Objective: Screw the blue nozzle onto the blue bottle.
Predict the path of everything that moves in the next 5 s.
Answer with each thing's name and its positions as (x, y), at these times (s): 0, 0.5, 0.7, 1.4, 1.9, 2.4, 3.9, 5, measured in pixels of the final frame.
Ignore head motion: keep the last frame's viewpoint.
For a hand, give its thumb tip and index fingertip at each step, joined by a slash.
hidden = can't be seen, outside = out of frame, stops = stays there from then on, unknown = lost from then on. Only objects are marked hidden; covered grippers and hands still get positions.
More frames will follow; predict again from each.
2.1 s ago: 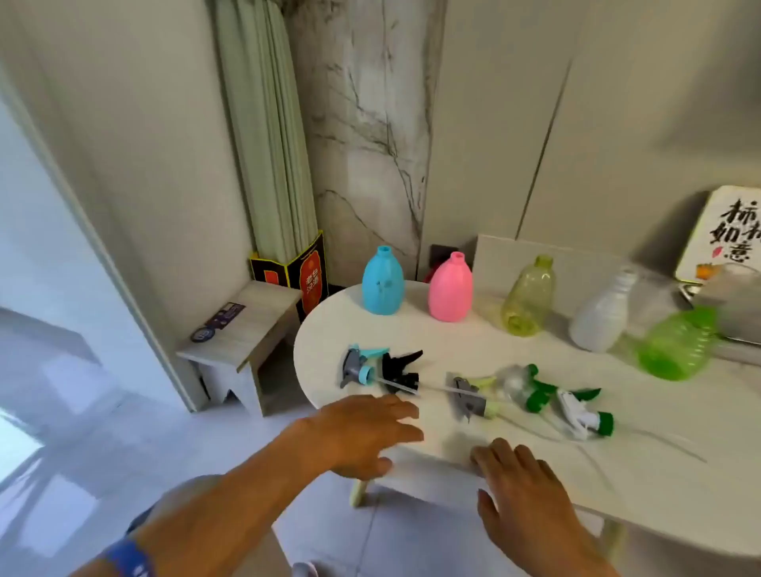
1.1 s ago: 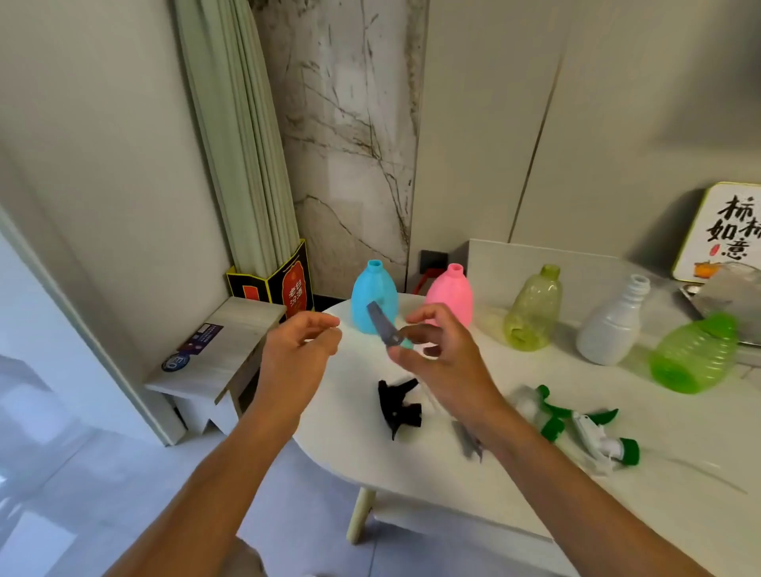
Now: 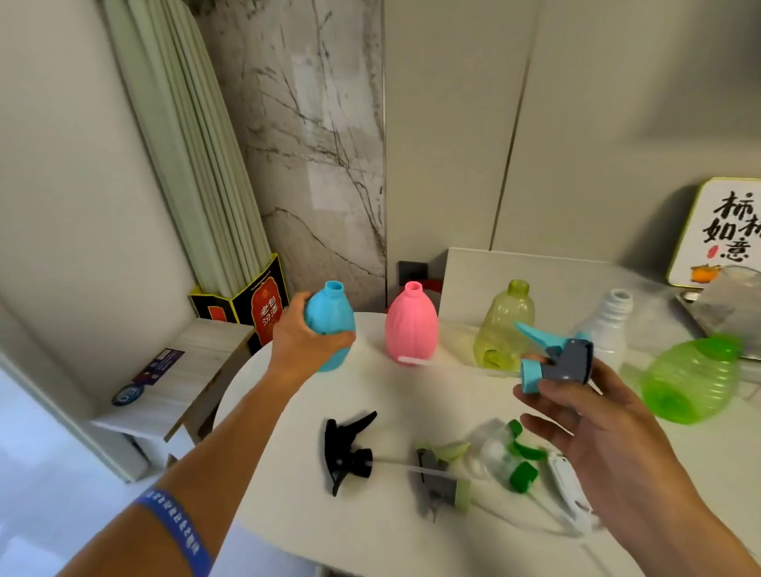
blue plastic bottle: (329, 324) (346, 361) (349, 358) (413, 382) (414, 391) (413, 386) (438, 412) (488, 516)
blue and gray spray nozzle: (564, 360) (584, 357) (603, 357) (538, 387) (535, 396) (535, 401) (560, 493) (534, 359)
left hand: (358, 338)/(322, 297) (359, 406)/(357, 319) (360, 403)/(352, 314) (413, 426)/(419, 339) (422, 438)/(425, 346) (413, 429)/(431, 344) (444, 463)/(457, 368) (535, 564)/(505, 430)
right hand: (542, 385)/(545, 346) (534, 381)/(562, 324) (554, 374)/(584, 320) (490, 407)/(519, 356) (490, 422)/(513, 354) (494, 394)/(534, 337) (512, 413)/(512, 434) (528, 406)/(487, 387)

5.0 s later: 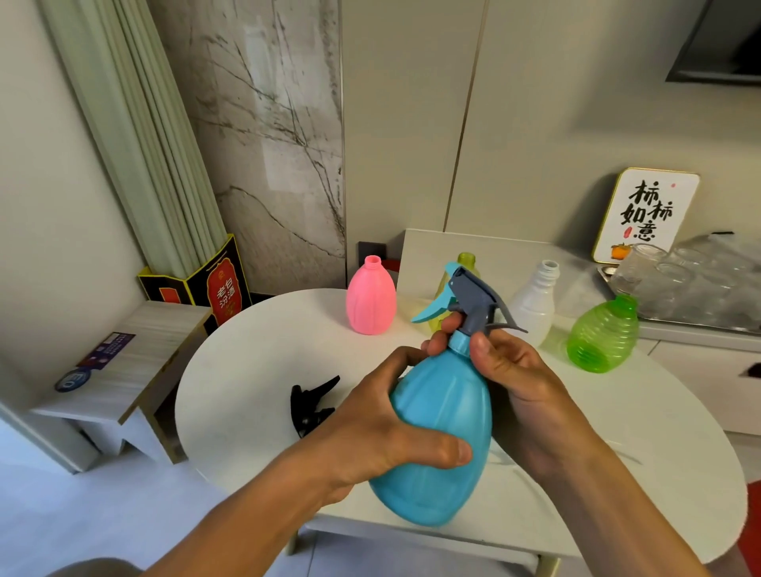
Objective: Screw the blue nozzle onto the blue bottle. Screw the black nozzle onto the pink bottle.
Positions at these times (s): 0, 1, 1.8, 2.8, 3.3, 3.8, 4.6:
blue plastic bottle: (435, 434) (485, 421) (462, 421) (275, 302) (280, 293) (272, 291) (272, 291)
blue and gray spray nozzle: (471, 301) (550, 315) (521, 310) (271, 237) (270, 240) (265, 236) (265, 236)
left hand: (470, 460)/(450, 368) (504, 498)/(487, 372) (481, 480)/(468, 372) (301, 324)/(257, 272) (301, 310)/(262, 269) (283, 332)/(247, 300) (395, 307)/(343, 268)
right hand: (466, 339)/(435, 332) (516, 323)/(523, 375) (461, 321)/(495, 371) (382, 344)/(385, 336) (388, 365)/(392, 366) (371, 396)/(384, 399) (439, 410)/(448, 409)

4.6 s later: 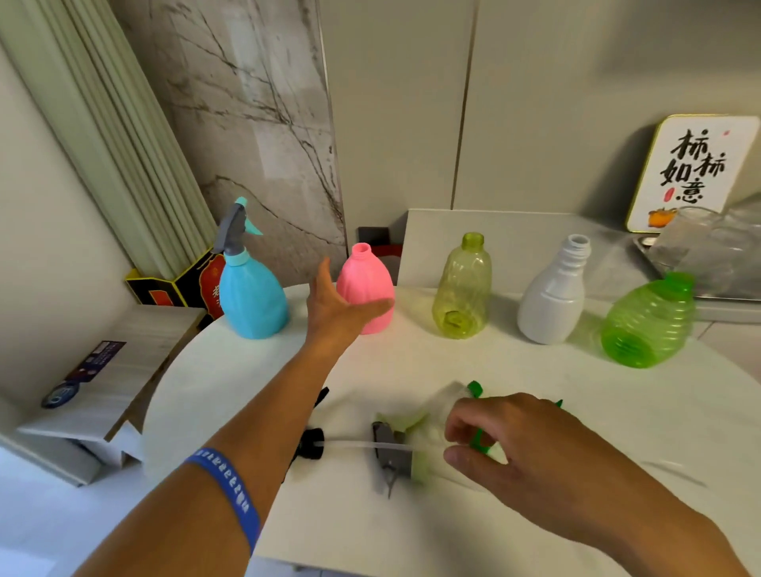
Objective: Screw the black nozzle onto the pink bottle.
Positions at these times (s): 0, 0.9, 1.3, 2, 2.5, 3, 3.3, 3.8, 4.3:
pink plastic bottle: (365, 289) (236, 330) (222, 335) (343, 344) (358, 336) (363, 341) (347, 341) (348, 345) (352, 380)
black spray nozzle: (306, 438) (291, 428) (371, 294) (571, 239) (617, 243) (481, 283) (452, 307) (453, 334) (447, 352)
left hand: (392, 303)/(330, 260) (286, 361)/(225, 278) (269, 364)/(205, 292) (372, 389)/(330, 302) (383, 383)/(341, 291) (387, 390)/(344, 292) (369, 390)/(328, 292) (345, 403)/(341, 301) (371, 436)/(361, 321)
right hand: (438, 445)/(452, 440) (332, 503)/(324, 457) (352, 336)/(366, 306) (534, 263)/(543, 243) (584, 259)/(596, 248) (445, 319)/(452, 281) (409, 341)/(417, 301) (404, 363)/(412, 339) (414, 394)/(424, 354)

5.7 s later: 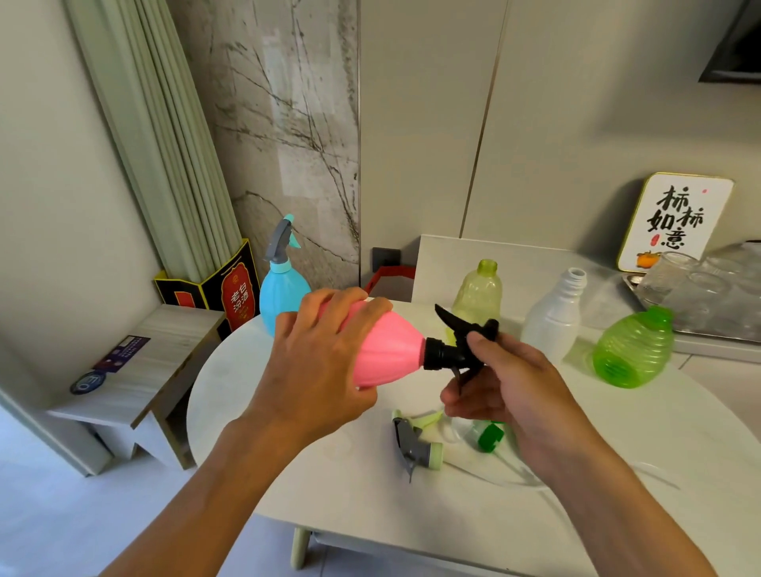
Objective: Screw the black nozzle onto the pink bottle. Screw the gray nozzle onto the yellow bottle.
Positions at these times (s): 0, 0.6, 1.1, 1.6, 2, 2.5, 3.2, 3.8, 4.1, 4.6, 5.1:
pink plastic bottle: (379, 346) (387, 349) (381, 375) (364, 385) (388, 351) (497, 386) (525, 393) (377, 314) (376, 303) (384, 306) (384, 306)
black spray nozzle: (465, 343) (466, 365) (451, 380) (441, 390) (468, 322) (589, 318) (599, 290) (370, 257) (372, 251) (386, 250) (386, 250)
left hand: (382, 393)/(378, 302) (388, 393)/(388, 303) (385, 416)/(390, 321) (369, 442)/(383, 334) (403, 401)/(368, 307) (498, 464)/(469, 332) (551, 475)/(491, 343) (398, 323)/(352, 280) (398, 314)/(357, 277) (402, 325)/(344, 290) (383, 319)/(382, 303)
right hand: (474, 335)/(453, 343) (442, 377)/(441, 345) (420, 394)/(421, 362) (411, 400)/(411, 368) (457, 344)/(493, 292) (554, 304)/(544, 348) (516, 303)/(543, 347) (435, 361)/(453, 319) (423, 362)/(432, 329) (452, 321)/(474, 277) (463, 282)/(515, 249)

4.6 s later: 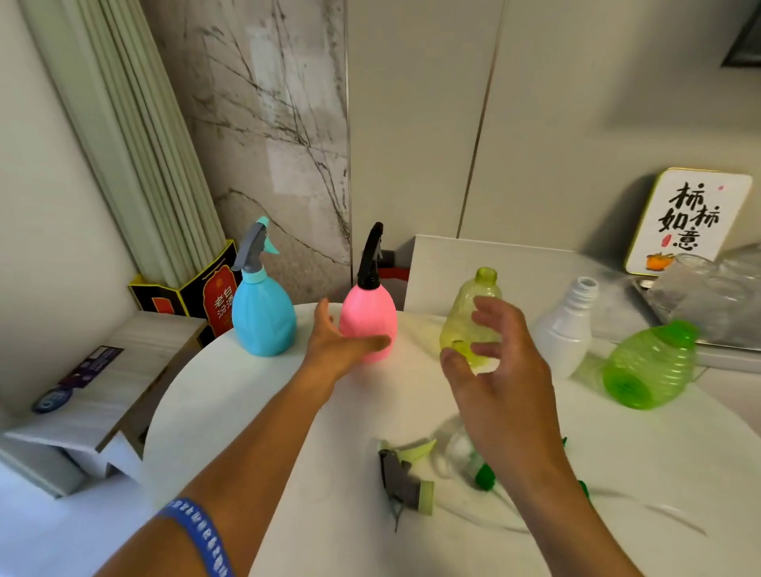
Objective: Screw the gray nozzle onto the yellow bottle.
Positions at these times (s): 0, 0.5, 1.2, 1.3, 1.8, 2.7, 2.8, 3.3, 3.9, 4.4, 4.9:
translucent yellow bottle: (472, 318) (472, 318) (413, 347) (403, 354) (384, 356) (369, 384) (372, 383) (387, 397) (395, 406) (398, 420) (409, 439)
gray and pale green spray nozzle: (402, 482) (402, 482) (402, 482) (402, 482) (398, 490) (724, 348) (722, 349) (641, 342) (502, 375) (515, 418) (525, 407)
left hand: (390, 342)/(327, 300) (365, 341)/(364, 322) (435, 436)/(391, 328) (410, 437)/(373, 331) (397, 430)/(361, 324) (388, 433)/(359, 343) (389, 432)/(363, 342) (404, 452)/(385, 356) (401, 460)/(394, 368) (386, 481)/(400, 384) (422, 513)/(427, 398)
right hand: (444, 346)/(469, 294) (459, 293)/(517, 256) (450, 362)/(492, 314) (446, 410)/(471, 357) (419, 497)/(421, 480) (712, 341)/(724, 325) (709, 342)/(732, 324) (611, 355)/(658, 315) (476, 418)/(503, 337) (475, 458)/(480, 418) (486, 454)/(484, 414)

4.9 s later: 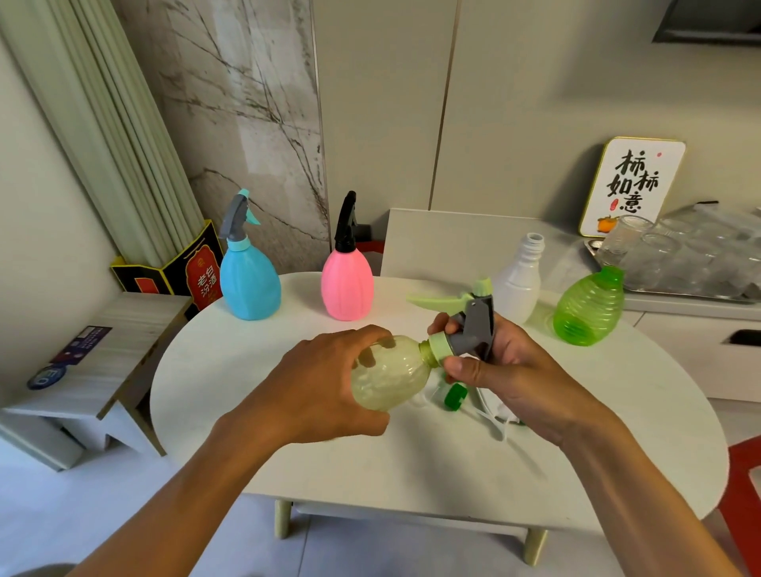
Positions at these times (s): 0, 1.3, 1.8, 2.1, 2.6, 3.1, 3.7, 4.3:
translucent yellow bottle: (385, 374) (411, 351) (417, 342) (413, 342) (413, 335) (424, 345) (421, 337) (439, 377)
gray and pale green spray nozzle: (471, 326) (464, 270) (496, 289) (497, 298) (513, 291) (499, 276) (503, 279) (512, 248)
left hand: (394, 417)/(397, 331) (445, 389)/(410, 323) (430, 384)/(399, 303) (421, 387)/(394, 306) (432, 388)/(421, 302) (432, 395)/(414, 309) (426, 386)/(412, 303) (462, 380)/(465, 330)
right hand: (442, 363)/(440, 333) (452, 298)/(436, 289) (467, 286)/(448, 293) (455, 296)/(450, 305) (482, 287)/(465, 296) (472, 290)/(454, 296) (490, 286)/(459, 291) (505, 278)/(461, 269)

